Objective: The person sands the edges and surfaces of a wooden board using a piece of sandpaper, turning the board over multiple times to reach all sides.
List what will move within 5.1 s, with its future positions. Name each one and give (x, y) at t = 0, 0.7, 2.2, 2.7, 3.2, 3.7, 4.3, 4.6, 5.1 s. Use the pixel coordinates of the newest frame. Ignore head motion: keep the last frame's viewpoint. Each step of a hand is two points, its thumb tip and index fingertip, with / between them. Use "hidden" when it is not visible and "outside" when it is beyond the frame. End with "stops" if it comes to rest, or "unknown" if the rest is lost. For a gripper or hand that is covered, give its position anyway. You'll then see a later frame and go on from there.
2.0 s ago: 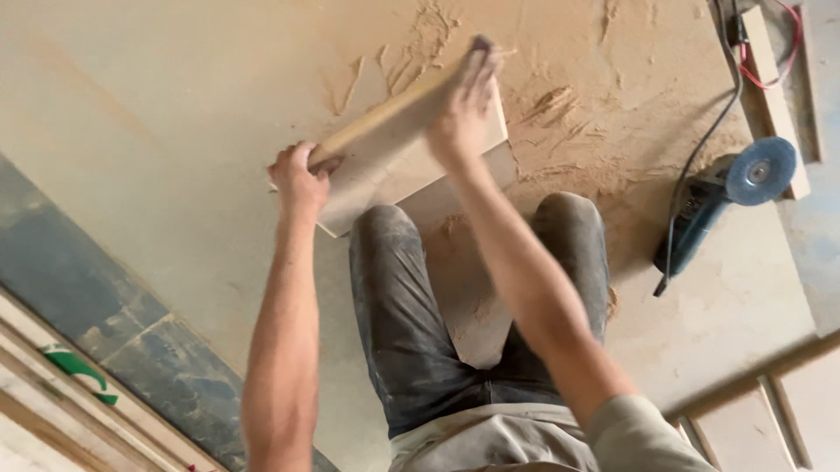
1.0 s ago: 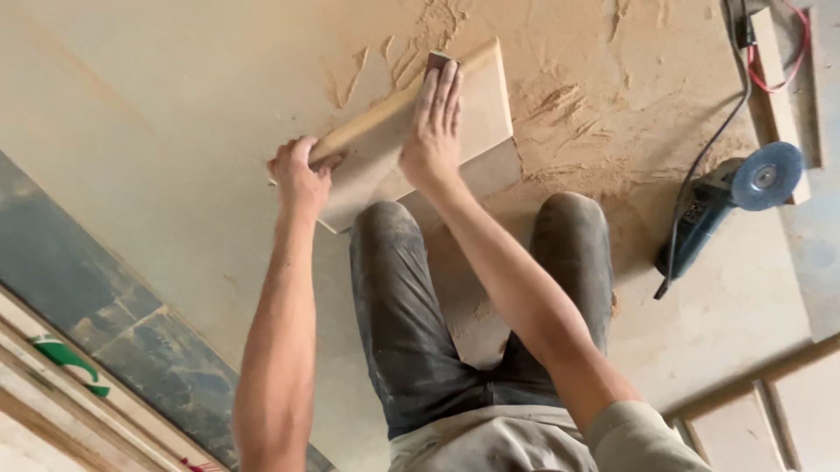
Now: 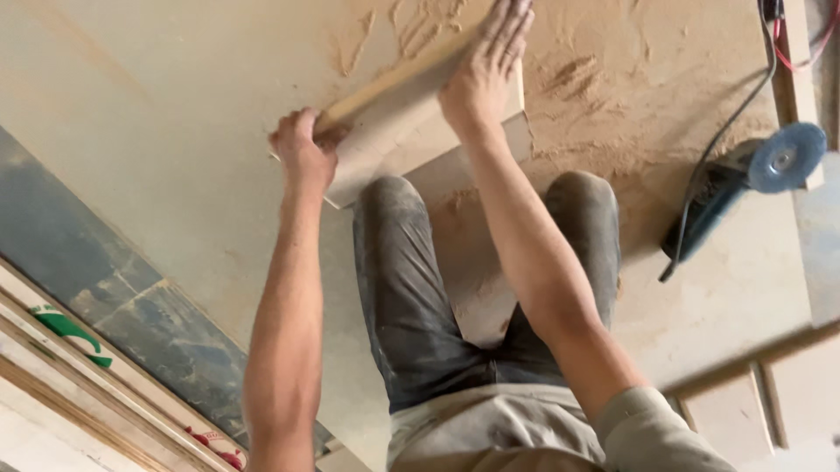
light wooden board: (400, 121) (398, 120) (408, 128) (410, 134) (421, 131) (418, 139) (413, 138) (429, 134) (402, 96)
left hand: (335, 135)/(318, 119) (342, 142)/(325, 123) (343, 154)/(327, 133) (350, 155)/(334, 138) (353, 163)/(337, 144) (357, 167)/(342, 149) (352, 168)/(338, 151) (351, 169)/(337, 154) (333, 132)/(321, 105)
right hand: (481, 71)/(513, 2) (501, 77)/(504, 2) (521, 74)/(523, 1) (469, 112)/(447, 57) (527, 84)/(536, 13) (452, 123)/(435, 77) (505, 83)/(490, 55) (541, 80)/(536, 29) (403, 117)/(401, 55)

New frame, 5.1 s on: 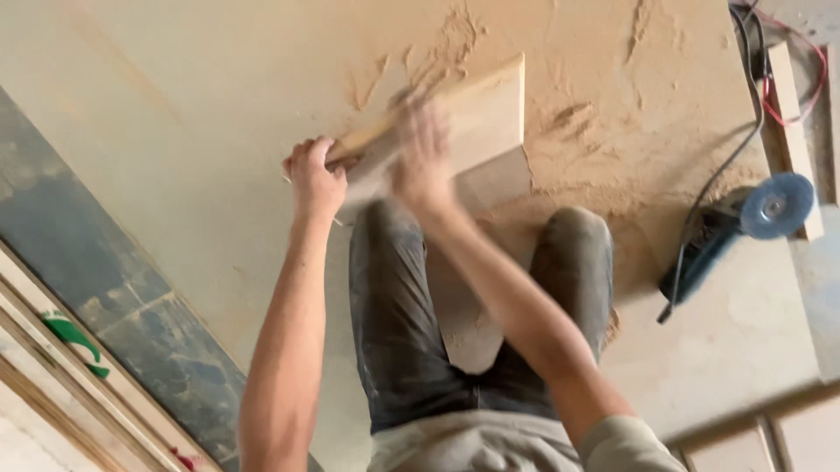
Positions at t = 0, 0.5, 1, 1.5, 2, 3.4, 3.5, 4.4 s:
light wooden board: (409, 142) (405, 144) (404, 151) (416, 139) (399, 144) (420, 150) (411, 149) (428, 135)
small dark sandpaper piece: (408, 101) (430, 85) (458, 72) (379, 120) (431, 84) (359, 130) (435, 93) (690, 85)
left hand: (345, 170)/(335, 146) (349, 159)/(331, 139) (346, 163)/(332, 142) (350, 156)/(333, 137) (330, 146)/(331, 146) (270, 179)/(318, 154) (268, 175)/(312, 152) (258, 181)/(287, 177)
right hand: (409, 160)/(410, 107) (416, 120)/(432, 73) (442, 110)/(452, 65) (378, 175)/(379, 127) (432, 129)/(426, 88) (360, 178)/(337, 137) (413, 144)/(401, 102) (603, 99)/(598, 76)

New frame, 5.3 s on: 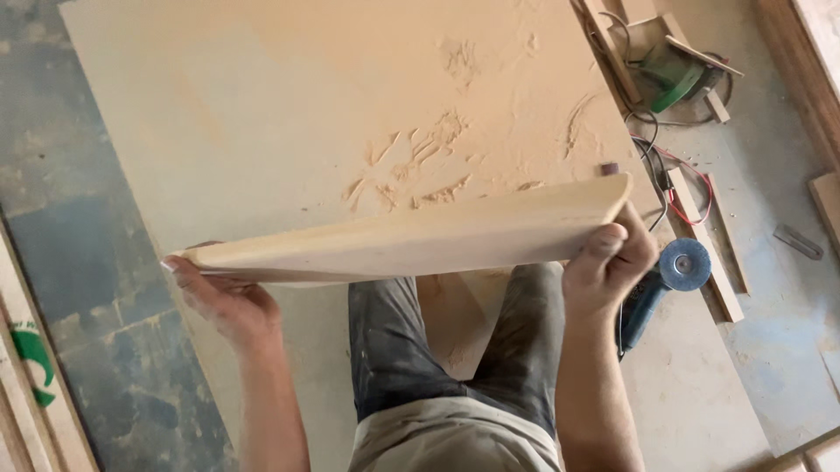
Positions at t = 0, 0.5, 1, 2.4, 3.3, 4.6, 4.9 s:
light wooden board: (420, 243) (414, 243) (367, 283) (354, 231) (349, 234) (338, 197) (367, 202)
left hand: (167, 274)/(210, 254) (262, 241)/(233, 233) (277, 225)/(306, 231) (347, 199)/(292, 159) (325, 212)/(264, 171) (214, 160)/(227, 161) unknown
right hand: (612, 235)/(582, 213) (468, 256)/(524, 237) (361, 260)/(393, 219) (360, 200)/(369, 172) (366, 218)/(370, 189) (396, 201)/(401, 189) (428, 179)/(426, 204)

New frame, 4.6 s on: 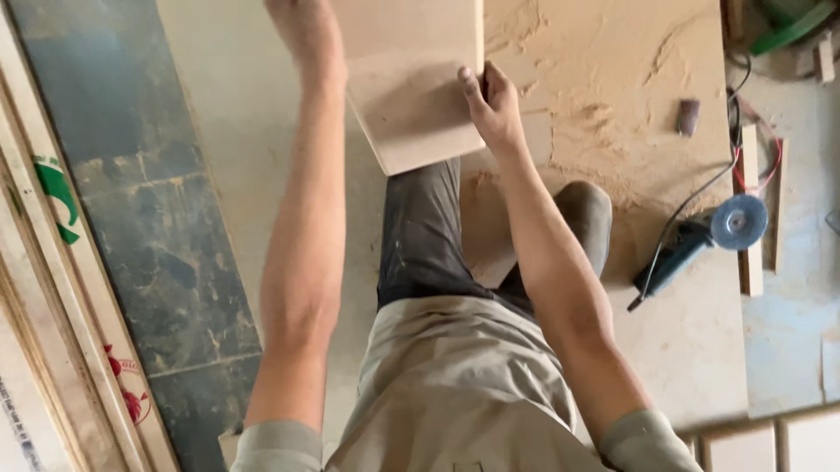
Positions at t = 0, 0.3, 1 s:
light wooden board: (409, 59) (443, 68) (583, 137)
right hand: (474, 75)/(477, 66) (523, 49)/(506, 85) (689, 154)/(651, 146)

